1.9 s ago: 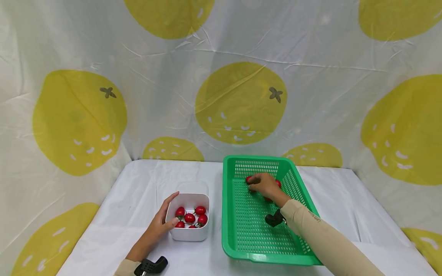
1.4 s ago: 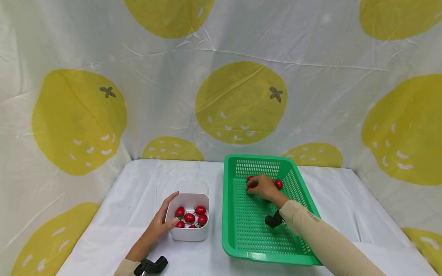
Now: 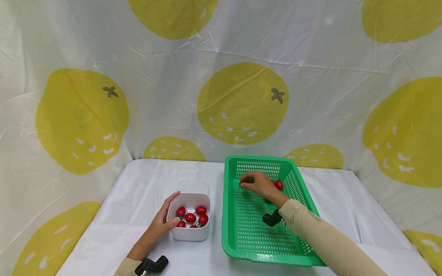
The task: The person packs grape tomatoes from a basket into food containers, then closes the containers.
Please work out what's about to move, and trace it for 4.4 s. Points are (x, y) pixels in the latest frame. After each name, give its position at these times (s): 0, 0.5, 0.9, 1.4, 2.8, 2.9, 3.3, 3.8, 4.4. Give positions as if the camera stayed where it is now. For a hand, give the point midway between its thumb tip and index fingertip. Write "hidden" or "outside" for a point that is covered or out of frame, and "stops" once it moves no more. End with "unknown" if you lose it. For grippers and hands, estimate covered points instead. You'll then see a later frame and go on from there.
red grape tomato: (243, 182) (236, 176) (227, 173) (209, 180) (197, 213) stops
right hand: (245, 184) (239, 178) (229, 175) (212, 182) (199, 197) (199, 197) (198, 200) (199, 198) (211, 191)

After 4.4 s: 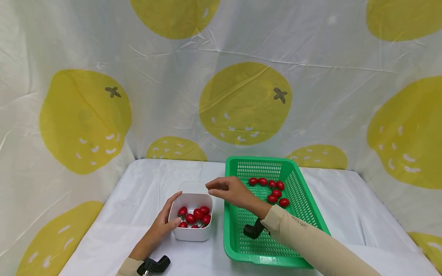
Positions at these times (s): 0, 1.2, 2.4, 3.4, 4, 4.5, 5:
red grape tomato: (253, 182) (253, 182) (253, 182) (253, 183) (252, 184) (247, 183) (241, 179)
right hand: (212, 190) (241, 174) (251, 175) (256, 185) (255, 185) (251, 181) (245, 176)

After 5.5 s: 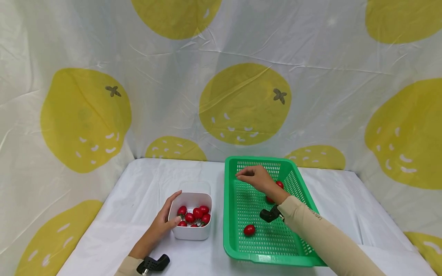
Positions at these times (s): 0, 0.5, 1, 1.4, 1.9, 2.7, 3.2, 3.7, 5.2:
red grape tomato: (270, 199) (270, 199) (270, 199) (270, 199) (270, 199) (270, 199) (270, 201) (269, 201) (224, 183)
right hand: (242, 178) (245, 180) (249, 179) (254, 182) (260, 185) (270, 193) (269, 200) (269, 199) (225, 181)

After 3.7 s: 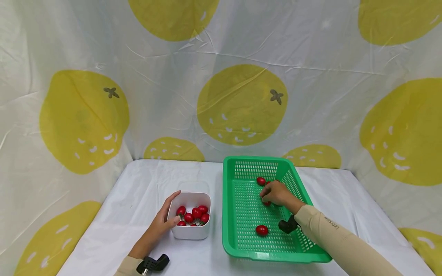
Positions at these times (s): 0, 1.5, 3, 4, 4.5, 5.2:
red grape tomato: (267, 200) (222, 182) (187, 220) stops
right hand: (267, 199) (223, 181) (198, 196) (202, 193) (232, 201) (259, 225)

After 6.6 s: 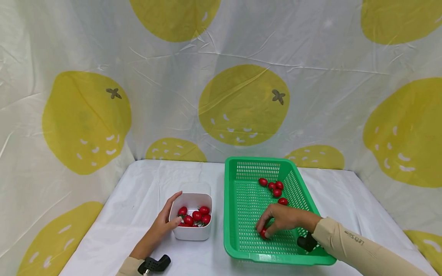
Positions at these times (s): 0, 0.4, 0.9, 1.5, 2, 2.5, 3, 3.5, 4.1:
red grape tomato: (264, 233) (261, 230) (253, 217) (239, 200) (220, 198) (207, 196) (204, 197) (205, 211) (205, 211)
right hand: (267, 235) (263, 231) (256, 218) (243, 202) (225, 198) (210, 195) stops

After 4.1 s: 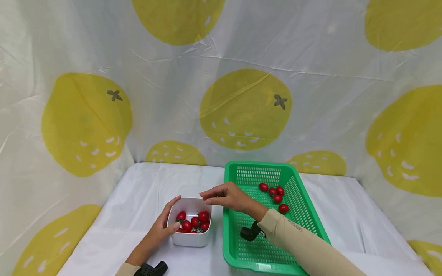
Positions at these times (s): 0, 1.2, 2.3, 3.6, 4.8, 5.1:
left hand: (183, 210) (183, 204) (200, 182) (232, 170) (284, 168) (292, 174)
right hand: (207, 200) (219, 191) (279, 176) (312, 192) stops

